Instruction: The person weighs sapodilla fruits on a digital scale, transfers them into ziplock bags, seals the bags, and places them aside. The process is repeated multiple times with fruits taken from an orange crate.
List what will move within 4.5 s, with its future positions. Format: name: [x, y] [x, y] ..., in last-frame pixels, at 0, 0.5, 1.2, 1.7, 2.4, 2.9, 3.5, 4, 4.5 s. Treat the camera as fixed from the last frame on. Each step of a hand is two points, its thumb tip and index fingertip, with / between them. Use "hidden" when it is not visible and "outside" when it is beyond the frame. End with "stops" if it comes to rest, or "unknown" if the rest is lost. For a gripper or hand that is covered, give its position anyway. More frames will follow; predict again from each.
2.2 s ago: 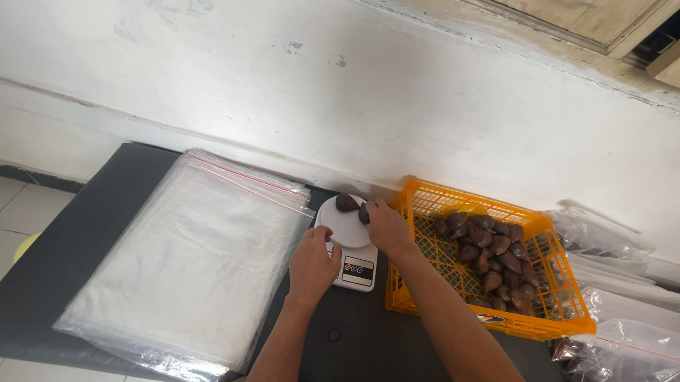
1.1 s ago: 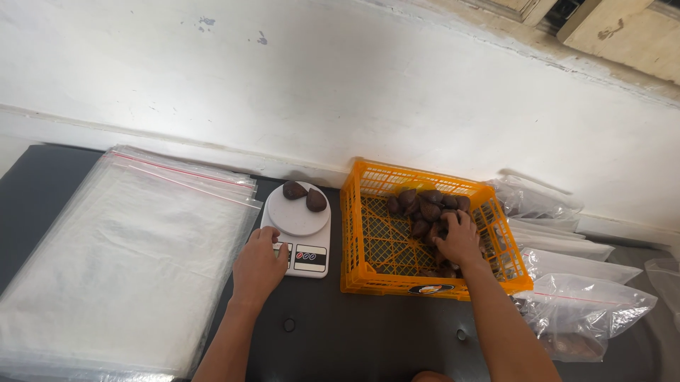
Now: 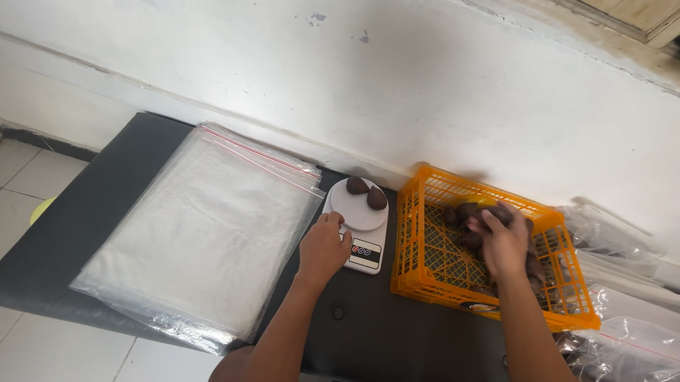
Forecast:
brown sapodilla fruit: [495, 216] [354, 199] [343, 201] stops
small brown sapodilla fruit: hidden hidden hidden hidden hidden hidden [454, 241] [475, 210] [375, 244]
left hand: [347, 233]/[341, 223] [348, 239]/[337, 229] [347, 247]/[332, 233] [357, 263]/[347, 246] [356, 264]/[346, 248] [356, 260]/[347, 246] [354, 260]/[345, 244] [359, 252]/[348, 229] [380, 246]/[377, 232]
right hand: [483, 212]/[498, 202] [352, 208]/[352, 192] [426, 203]/[429, 193] [470, 258]/[465, 229] [470, 245]/[474, 242] [474, 263]/[477, 243] [465, 253]/[458, 246] [474, 220]/[470, 220] [389, 242]/[390, 236]

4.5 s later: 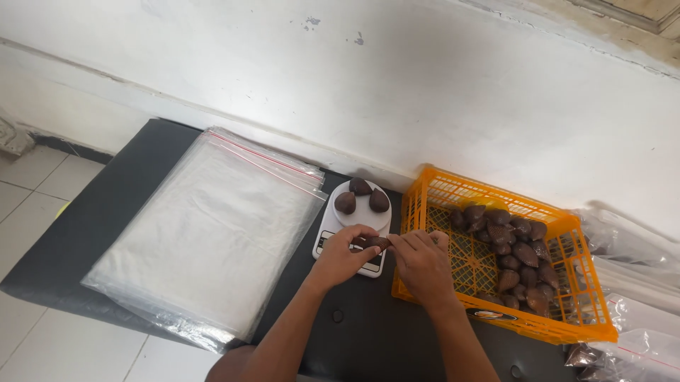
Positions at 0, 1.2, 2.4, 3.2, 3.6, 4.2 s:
small brown sapodilla fruit: [375, 243] hidden hidden [357, 214] stops
left hand: [378, 246]/[376, 231] [362, 222]/[357, 208] [389, 202]/[387, 188] [352, 252]/[349, 273] [317, 222]/[319, 216] [330, 220]/[329, 210]
right hand: [388, 241]/[389, 235] [505, 243]/[501, 237] [558, 251]/[556, 244] [477, 262]/[477, 260] [477, 237]/[485, 230] [466, 210]/[478, 207]

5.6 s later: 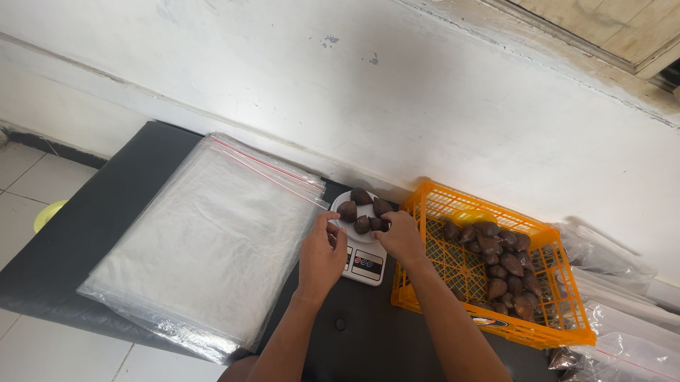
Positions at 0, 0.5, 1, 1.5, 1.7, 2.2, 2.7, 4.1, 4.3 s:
clear ziplock bag: [209, 242] [209, 242] [209, 242] [215, 235] [217, 234] [282, 284] [335, 330] [440, 330] [436, 342]
left hand: [341, 231]/[339, 218] [335, 229]/[334, 221] [300, 255]/[289, 242] [273, 261]/[276, 254] [254, 258]/[264, 242] [277, 263]/[311, 269] [327, 330]/[374, 342] [468, 372]/[488, 337] [433, 355]/[466, 334]
right hand: [376, 233]/[382, 217] [380, 218]/[383, 215] [393, 327]/[396, 300] [433, 330]/[429, 318] [443, 328]/[439, 317] [419, 326]/[425, 301] [434, 337]/[421, 325] outside outside

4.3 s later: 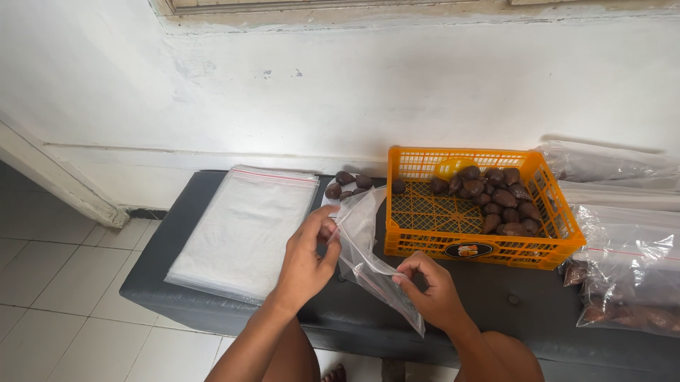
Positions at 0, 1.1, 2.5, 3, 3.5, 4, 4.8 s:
clear ziplock bag: [363, 244] [367, 236] [337, 248] [346, 247] [353, 253] [353, 268] [358, 269]
left hand: [334, 239]/[343, 216] [316, 281]/[305, 270] [282, 298]/[281, 300] [288, 293]/[281, 289] [298, 279]/[298, 275] [292, 282]/[289, 292] [308, 307]/[306, 288]
right hand: [395, 278]/[398, 277] [465, 260]/[466, 247] [429, 266]/[428, 267] [428, 259]/[432, 256] [433, 270]/[434, 261] [428, 271]/[433, 262] [428, 279]/[420, 263]

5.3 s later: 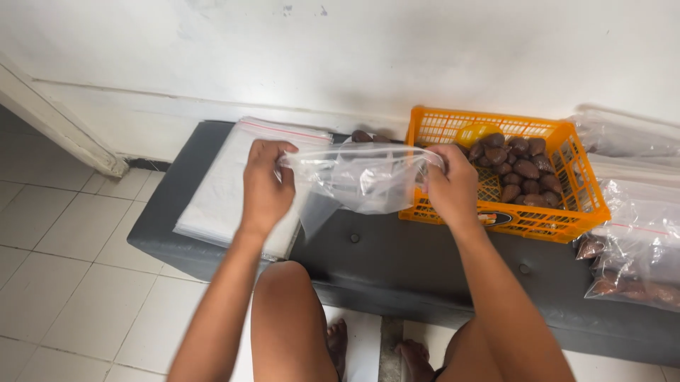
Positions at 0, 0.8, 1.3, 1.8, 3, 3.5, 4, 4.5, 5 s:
clear ziplock bag: [356, 178] [349, 200] [354, 206] [362, 226] [358, 221] [363, 236] [366, 230] [379, 229] [387, 237]
left hand: [281, 163]/[289, 148] [290, 226]/[294, 205] [293, 238]/[289, 232] [307, 245]/[307, 247] [293, 243]/[294, 233] [294, 255]/[293, 254] [304, 246]/[298, 238] [314, 247]/[309, 233] [318, 250]/[316, 240]
right hand: [436, 165]/[430, 154] [412, 236]/[413, 221] [426, 228]/[429, 217] [432, 227]/[430, 232] [429, 227]/[432, 221] [430, 233]/[434, 241] [441, 237]/[442, 230] [451, 236]/[456, 224] [456, 230]/[455, 225]

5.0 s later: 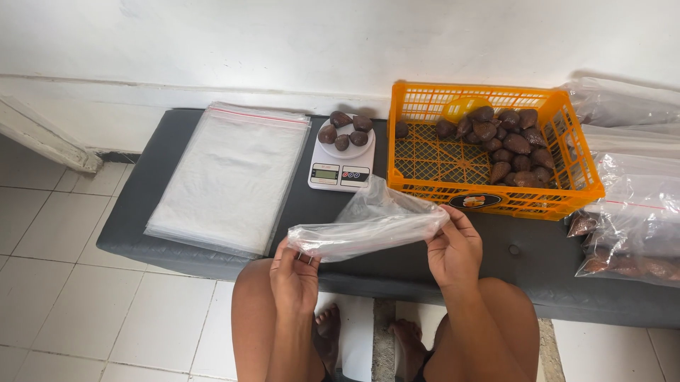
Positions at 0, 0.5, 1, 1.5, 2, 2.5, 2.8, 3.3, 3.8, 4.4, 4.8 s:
clear ziplock bag: [370, 226] [371, 233] [368, 222] [372, 227] [373, 232] [367, 224] [365, 223] [365, 224] [363, 237] [367, 212] [374, 209]
left hand: [297, 245]/[294, 233] [296, 247]/[296, 244] [290, 243]/[278, 232] [291, 246]/[289, 235] [291, 251]/[290, 246] [289, 241]/[281, 231] [288, 246]/[278, 224] [289, 245]/[286, 244] [283, 247]/[285, 243] [293, 217]/[282, 204] [306, 216]/[297, 201]
right hand: [442, 215]/[442, 209] [457, 220]/[461, 234] [449, 214]/[454, 216] [448, 220]/[451, 207] [458, 220]/[455, 229] [442, 226]/[449, 213] [441, 232]/[453, 211] [440, 224]/[439, 212] [443, 227]/[442, 233] [444, 213]/[458, 211] [448, 214]/[460, 205]

